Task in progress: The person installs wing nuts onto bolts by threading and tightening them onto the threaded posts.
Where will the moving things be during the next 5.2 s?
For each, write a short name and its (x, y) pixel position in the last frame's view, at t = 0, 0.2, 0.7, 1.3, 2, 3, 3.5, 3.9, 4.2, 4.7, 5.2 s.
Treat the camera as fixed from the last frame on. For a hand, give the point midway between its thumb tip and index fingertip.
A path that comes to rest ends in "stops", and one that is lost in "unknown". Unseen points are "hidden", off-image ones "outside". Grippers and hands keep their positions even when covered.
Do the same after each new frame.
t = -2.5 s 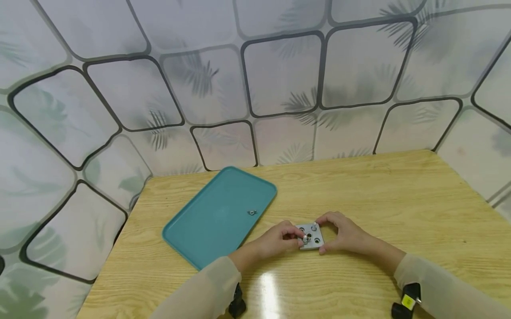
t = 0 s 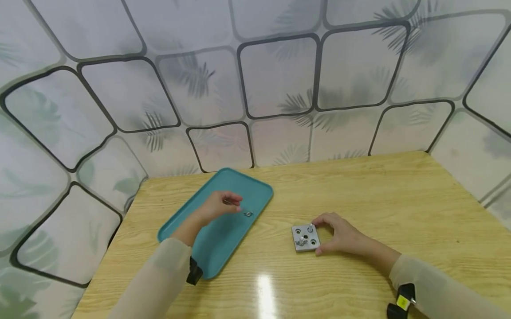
silver wing nut: (248, 214) (248, 214) (248, 214) (250, 215) (257, 205) (299, 219) (310, 222) stops
left hand: (242, 204) (242, 206) (245, 213) (248, 214) (257, 206) (298, 218) (309, 220) stops

